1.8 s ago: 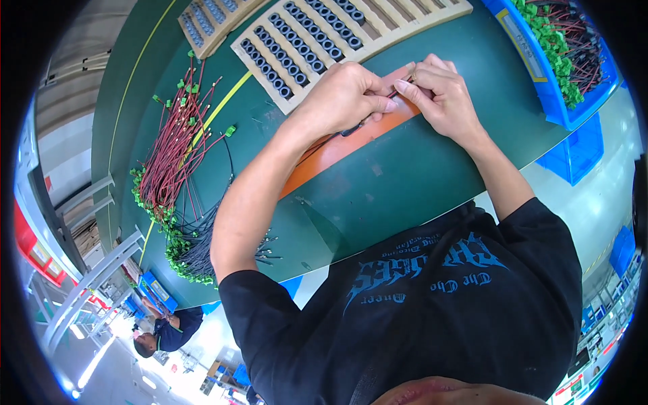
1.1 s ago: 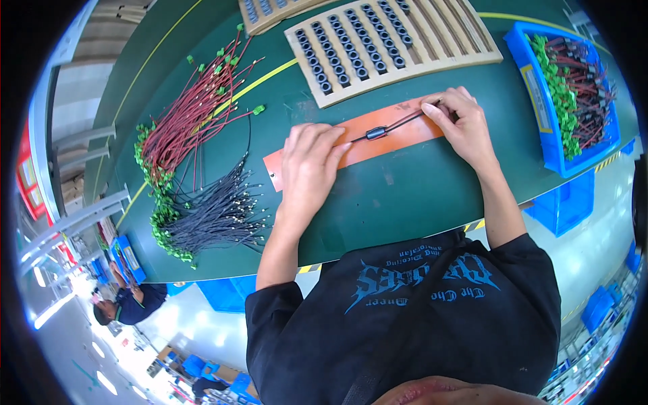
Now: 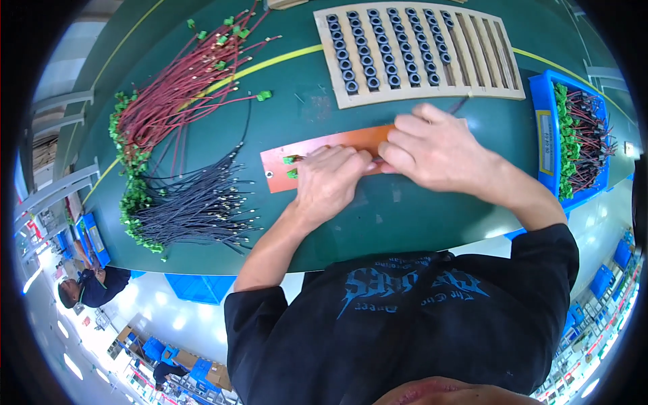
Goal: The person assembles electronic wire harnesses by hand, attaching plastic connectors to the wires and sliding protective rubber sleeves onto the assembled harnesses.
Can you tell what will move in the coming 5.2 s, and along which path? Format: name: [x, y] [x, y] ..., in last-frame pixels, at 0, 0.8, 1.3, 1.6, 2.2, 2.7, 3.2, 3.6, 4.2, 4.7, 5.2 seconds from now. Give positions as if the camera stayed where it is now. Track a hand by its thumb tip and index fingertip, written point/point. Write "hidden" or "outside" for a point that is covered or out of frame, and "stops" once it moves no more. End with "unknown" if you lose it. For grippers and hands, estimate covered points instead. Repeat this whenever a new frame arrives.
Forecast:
red and black wire harness with dark sleeve: [373, 165] [385, 148] [379, 177] [386, 190] [388, 186] [393, 186] [405, 191] [394, 185] [397, 188] [395, 188] [402, 195]
left hand: [366, 167]/[361, 163] [380, 160]/[393, 132] [376, 188]/[380, 160] [382, 197]/[386, 175] [386, 191]/[391, 167] [388, 192]/[392, 169] [403, 192]/[410, 183] [389, 188]/[398, 178] [395, 191]/[406, 181] [391, 189]/[402, 178] [400, 199]/[408, 185]
right hand: [395, 165]/[400, 156] [436, 149]/[450, 110] [438, 138]/[409, 136] [448, 132]/[409, 140] [440, 130]/[414, 116] [415, 138]/[398, 136] [441, 124]/[420, 138] [419, 133]/[400, 141] [435, 123]/[410, 124] [415, 156]/[394, 155] [435, 139]/[404, 144]

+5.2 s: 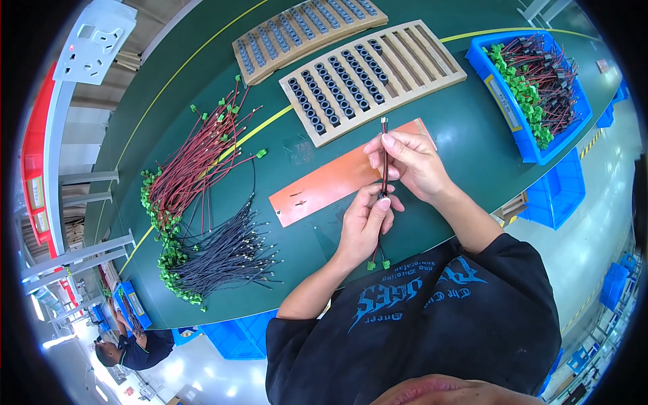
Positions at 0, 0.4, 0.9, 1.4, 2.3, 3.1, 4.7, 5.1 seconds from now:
red and black wire harness with dark sleeve: [383, 194] [419, 162] [542, 54] hidden hidden hidden hidden hidden
left hand: [386, 200]/[391, 187] [378, 206]/[371, 177] [394, 209]/[390, 187] [331, 305]/[342, 286] [188, 215]/[185, 201] [163, 278]/[161, 271] [138, 199]/[137, 196] [85, 216]/[84, 210]
right hand: [387, 136]/[366, 150] [433, 129]/[422, 143] [550, 31]/[547, 38] [496, 37]/[486, 30] [386, 63]/[380, 56] [394, 56]/[388, 48] [392, 62]/[387, 57] [379, 49]/[384, 42]

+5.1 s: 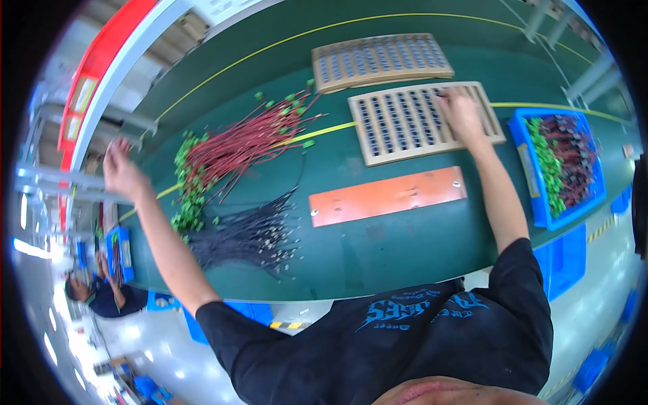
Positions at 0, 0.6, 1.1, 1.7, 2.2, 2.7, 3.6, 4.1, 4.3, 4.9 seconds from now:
red and black wire pair with green connectors: hidden hidden [327, 201] [327, 203] [343, 206] [390, 183] [400, 180] stops
dark cylindrical sleeve: hidden [466, 91] [405, 180] [407, 169] [400, 188] [430, 164] [390, 186] stops
left hand: [115, 144]/[116, 138] [274, 129]/[279, 132] [387, 184]/[388, 179] [386, 188]/[386, 183] [393, 199]/[390, 161] [368, 198]/[368, 190] [329, 210]/[329, 197] [331, 202]/[328, 187] [330, 203]/[323, 183] [335, 206]/[327, 186]
right hand: [439, 99]/[445, 94] [468, 91]/[466, 83] [407, 186]/[402, 158] [416, 169]/[407, 158] [402, 190]/[392, 169] [432, 166]/[425, 155] [396, 184]/[388, 180] [393, 183]/[384, 179] stops

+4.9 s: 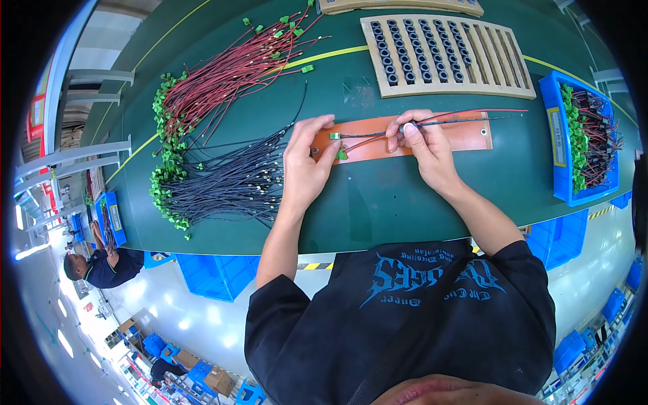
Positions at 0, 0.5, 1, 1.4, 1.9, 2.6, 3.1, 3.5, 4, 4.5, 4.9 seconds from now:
red and black wire pair with green connectors: [419, 124] [418, 123] [414, 123] [404, 120] [390, 117] [414, 109] [413, 109] [413, 107] [415, 113] [414, 111] [418, 123]
dark cylindrical sleeve: [406, 128] [405, 127] [404, 128] [402, 126] [399, 124] [428, 109] [428, 108] [428, 109] [430, 110] [428, 113] [426, 116]
left hand: [339, 146]/[331, 123] [332, 154]/[333, 142] [346, 155]/[351, 134] [373, 131]/[379, 117] [369, 94]/[378, 84] [392, 107]/[394, 97] [392, 105]/[391, 97] [399, 109]/[395, 100] [410, 119]/[407, 113] [406, 116]/[403, 110] [408, 122]/[408, 117]
right hand: [408, 127]/[398, 122] [407, 126]/[397, 121] [394, 132]/[389, 127] [389, 135]/[389, 123] [394, 129]/[390, 119] [431, 110]/[429, 98] [432, 108]/[429, 97] [431, 111]/[428, 101] [434, 111]/[432, 102] [433, 114]/[433, 103] [432, 116]/[443, 111]

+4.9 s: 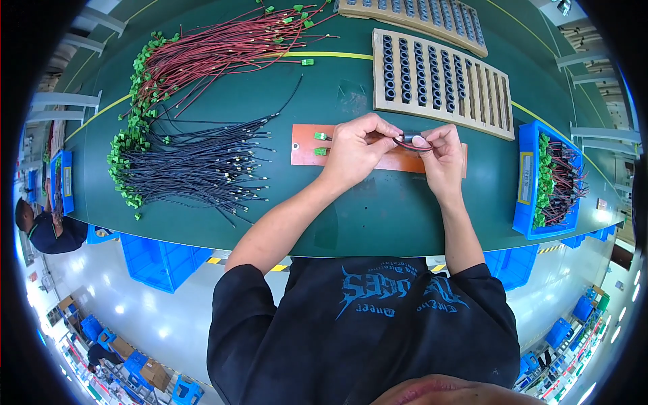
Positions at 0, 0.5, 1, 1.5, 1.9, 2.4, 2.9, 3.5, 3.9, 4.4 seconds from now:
red and black wire pair with green connectors: [401, 144] [401, 144] [400, 136] [395, 148] [396, 149] [392, 157] [386, 160] [391, 154] stops
dark cylindrical sleeve: [410, 139] [411, 138] [409, 139] [404, 146] [402, 149] [397, 153] [389, 157] [387, 154] [382, 152] [381, 154]
left hand: [392, 141]/[393, 136] [392, 144]/[389, 140] [395, 143]/[386, 139] [395, 153]/[388, 145] [396, 158]/[392, 149] [397, 162]/[400, 141] [391, 163]/[396, 137] [409, 160]/[409, 157] [407, 152]/[404, 156] [406, 153]/[405, 153]
right hand: [415, 140]/[427, 137] [421, 143]/[428, 138] [421, 141]/[418, 130] [420, 141]/[418, 139] [439, 135]/[440, 130] [418, 144]/[414, 143] [434, 145]/[429, 146] [432, 153]/[427, 148] [440, 147]/[426, 144] [454, 157]/[454, 154]

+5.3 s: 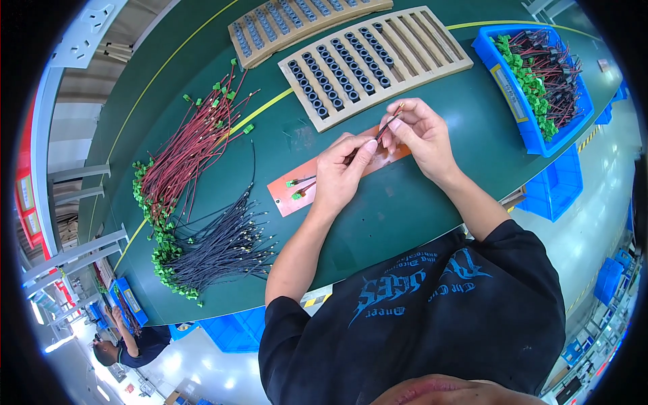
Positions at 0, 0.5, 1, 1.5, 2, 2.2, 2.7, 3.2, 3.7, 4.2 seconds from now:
left hand: [372, 147]/[376, 141] [371, 145]/[374, 148] [371, 148]/[372, 154] [372, 149]/[373, 155] [372, 149]/[373, 155] [372, 150]/[373, 154] [340, 150]/[337, 139] [353, 168]/[348, 165] [366, 165]/[352, 160] [366, 171]/[357, 149]
right hand: [395, 120]/[386, 115] [392, 123]/[381, 128] [389, 124]/[376, 122] [389, 124]/[378, 126] [390, 123]/[379, 127] [389, 126]/[384, 133] [397, 128]/[409, 132] [396, 130]/[405, 132] [400, 125]/[412, 131] [403, 122]/[409, 125]

